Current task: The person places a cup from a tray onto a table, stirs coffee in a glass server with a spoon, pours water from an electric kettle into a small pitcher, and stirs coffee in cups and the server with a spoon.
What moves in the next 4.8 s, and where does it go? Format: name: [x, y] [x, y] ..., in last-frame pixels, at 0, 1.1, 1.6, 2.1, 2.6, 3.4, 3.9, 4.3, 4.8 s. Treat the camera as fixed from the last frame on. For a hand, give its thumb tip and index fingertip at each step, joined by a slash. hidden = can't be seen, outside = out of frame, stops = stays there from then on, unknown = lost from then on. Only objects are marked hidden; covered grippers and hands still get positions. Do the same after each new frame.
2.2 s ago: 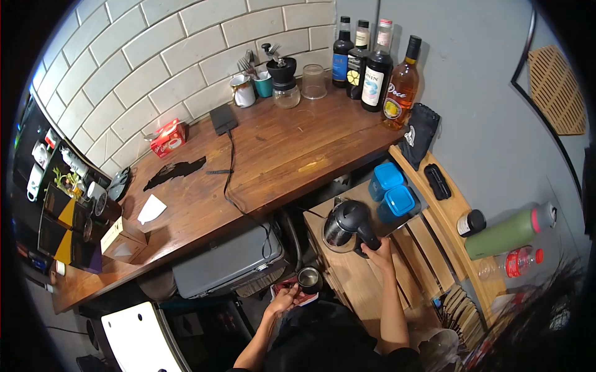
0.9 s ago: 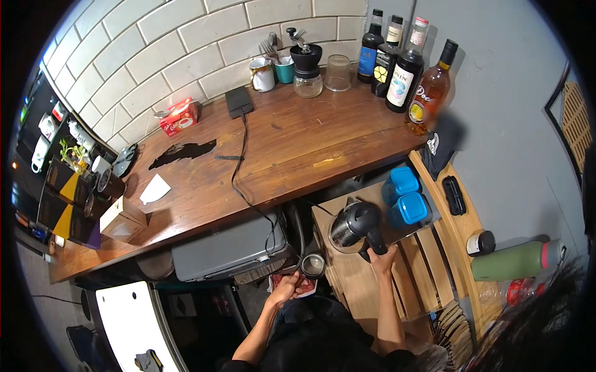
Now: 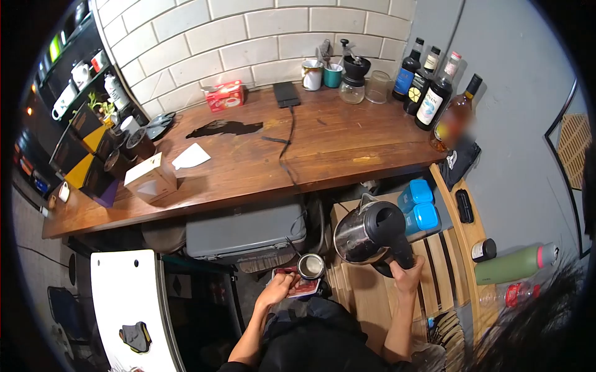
steel and black electric kettle: [370, 233] [217, 318] [214, 320] [224, 319] [228, 321] [226, 326] stops
small black gooseneck pitcher: [311, 267] [198, 291] [200, 293] [205, 293] [208, 292] [212, 288] stops
left hand: [293, 272]/[299, 285] [186, 298]/[201, 309] [188, 300]/[202, 311] [193, 301]/[207, 313] [196, 300]/[210, 309] [201, 296]/[215, 305] stops
right hand: [393, 260]/[406, 254] [245, 333]/[249, 338] [240, 333]/[244, 336] [248, 331]/[254, 330] [252, 332]/[259, 331] [250, 337]/[256, 338] [246, 337]/[253, 339] [247, 334]/[250, 333] [242, 334]/[247, 333]

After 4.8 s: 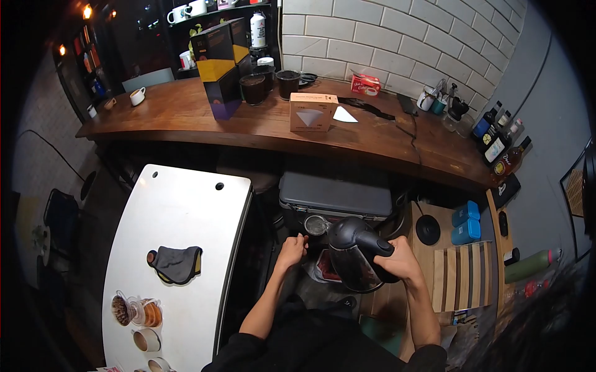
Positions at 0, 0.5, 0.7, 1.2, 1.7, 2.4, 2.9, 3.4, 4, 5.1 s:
steel and black electric kettle: [355, 253] [353, 253] [352, 254] [355, 255] [363, 254] [394, 251] [422, 246] [450, 221] [439, 222] [434, 227]
small black gooseneck pitcher: [316, 227] [317, 226] [318, 228] [321, 228] [329, 229] [365, 225] [394, 225] [399, 228] [394, 223] [389, 222]
left hand: [301, 232]/[307, 245] [302, 231]/[308, 246] [303, 232]/[308, 247] [306, 232]/[312, 247] [316, 233]/[321, 246] [351, 229]/[355, 243] [382, 227]/[382, 243] [387, 231]/[388, 247] [384, 227]/[385, 241] [378, 224]/[379, 239]
right hand: [378, 258]/[378, 260] [375, 259]/[377, 259] [375, 259]/[378, 261] [376, 260]/[380, 261] [385, 262]/[387, 262] [415, 260]/[417, 261] [443, 258]/[443, 260] [459, 238]/[458, 244] [447, 232]/[447, 233] [442, 239]/[441, 243]

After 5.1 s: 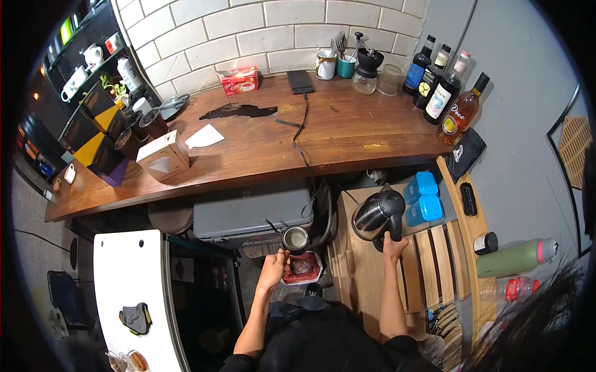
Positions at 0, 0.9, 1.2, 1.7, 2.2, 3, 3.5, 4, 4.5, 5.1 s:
steel and black electric kettle: [378, 215] [373, 227] [373, 227] hidden hidden hidden hidden hidden hidden hidden
small black gooseneck pitcher: [296, 240] [200, 286] [163, 309] [149, 341] [141, 340] [138, 335] [137, 332] [131, 336] [127, 338] [131, 335]
round black lid with wooden knob: [122, 316] [122, 316] [122, 316] [122, 316] [122, 316] [120, 316] [127, 331] [125, 335] [125, 335] [128, 332]
grey and yellow cloth: [136, 318] [136, 318] [136, 318] [136, 318] [140, 311] [131, 301] stops
left hand: [281, 248]/[290, 262] [191, 296]/[207, 310] [160, 322]/[177, 331] [151, 351]/[164, 354] [145, 350]/[156, 350] [142, 345]/[153, 345] [141, 341]/[151, 341] [140, 342]/[148, 342] [143, 348]/[150, 345] outside
right hand: [388, 231]/[388, 235] [293, 234]/[297, 231] [194, 270]/[194, 268] [134, 315]/[134, 313] [134, 317]/[127, 314] [123, 317]/[118, 313] [132, 331]/[124, 330] [129, 332]/[122, 334] [129, 335]/[119, 332] [145, 347]/[126, 325]

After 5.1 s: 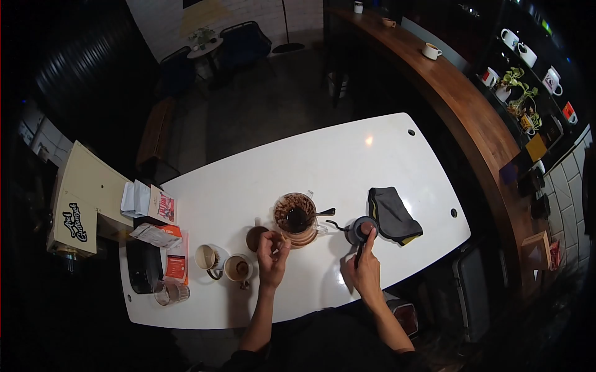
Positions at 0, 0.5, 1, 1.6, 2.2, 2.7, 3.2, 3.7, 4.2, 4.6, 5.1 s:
small black gooseneck pitcher: [360, 232] [362, 221] [360, 216] [355, 179] [353, 176] [355, 172] [357, 165] [355, 161] [343, 156] [328, 161] [324, 172]
round black lid with wooden knob: [365, 229] [366, 217] [365, 211] [360, 171] [356, 170] [356, 168] [359, 162] [356, 158] [343, 153] [328, 158] [324, 170]
left hand: [289, 242]/[282, 238] [303, 236]/[272, 215] [309, 229]/[288, 213] [309, 228]/[298, 213] [309, 228]/[296, 211] [309, 227]/[297, 212] [309, 227]/[296, 212] stops
right hand: [352, 257]/[379, 230] [364, 246]/[376, 212] [372, 235]/[373, 202] [373, 203]/[366, 162] [371, 200]/[356, 164] [375, 199]/[356, 162] [374, 191]/[357, 157] [374, 193]/[354, 153] [361, 183]/[340, 150] [350, 189]/[323, 156] [351, 198]/[318, 168]

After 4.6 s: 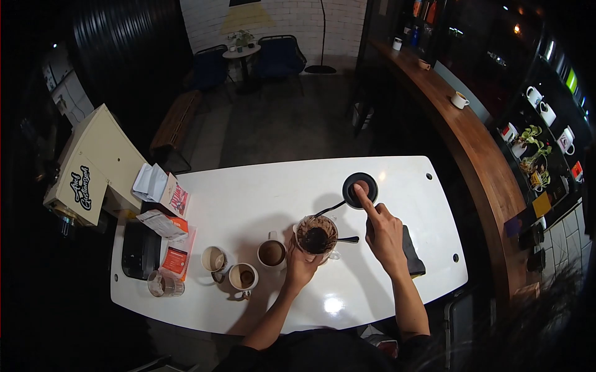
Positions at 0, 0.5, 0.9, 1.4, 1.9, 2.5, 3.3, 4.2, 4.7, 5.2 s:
small black gooseneck pitcher: [359, 192] [355, 201] [372, 209] [380, 205] [382, 195] [361, 205] [365, 205] [373, 222] [371, 230] [364, 229]
round black lid with wooden knob: [360, 189] [356, 199] [373, 207] [381, 204] [383, 193] [362, 204] [366, 204] [380, 214] [375, 224] [369, 224]
left hand: [320, 249]/[312, 231] [320, 248]/[314, 229] [320, 248]/[314, 231] [319, 250]/[313, 233] [320, 249]/[313, 233] [323, 250]/[318, 233] [323, 249]/[315, 232] [324, 249]/[315, 233] [315, 254]/[295, 229] [264, 279]/[251, 259]
right hand: [373, 221]/[358, 186] [373, 230]/[352, 197] [388, 234]/[368, 206] [396, 232]/[376, 201] [396, 224]/[377, 192] [382, 232]/[355, 205] [389, 232]/[359, 205] [383, 239]/[388, 205] [377, 246]/[381, 217] [365, 246]/[378, 221]

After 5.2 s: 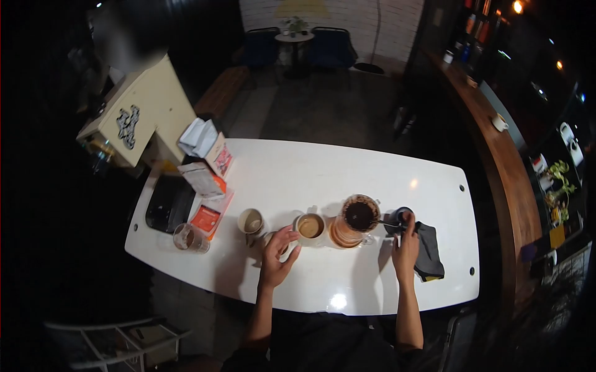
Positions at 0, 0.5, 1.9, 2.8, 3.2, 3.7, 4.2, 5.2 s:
clear glass cup with coffee: [191, 238] [191, 238] [332, 254] [348, 260] stops
metal spoon: hidden hidden [347, 261] [368, 262] [369, 266] [369, 264] stops
left hand: [300, 249]/[292, 227] [217, 249]/[190, 251] [348, 267]/[338, 238] [359, 272]/[355, 243] [361, 275]/[360, 245] stops
right hand: [396, 238]/[413, 215] [337, 263]/[340, 258] [347, 261]/[365, 269] [373, 269]/[376, 265] [374, 274]/[376, 270] [379, 265]/[380, 264] [393, 258]/[387, 261] [387, 258]/[382, 261]

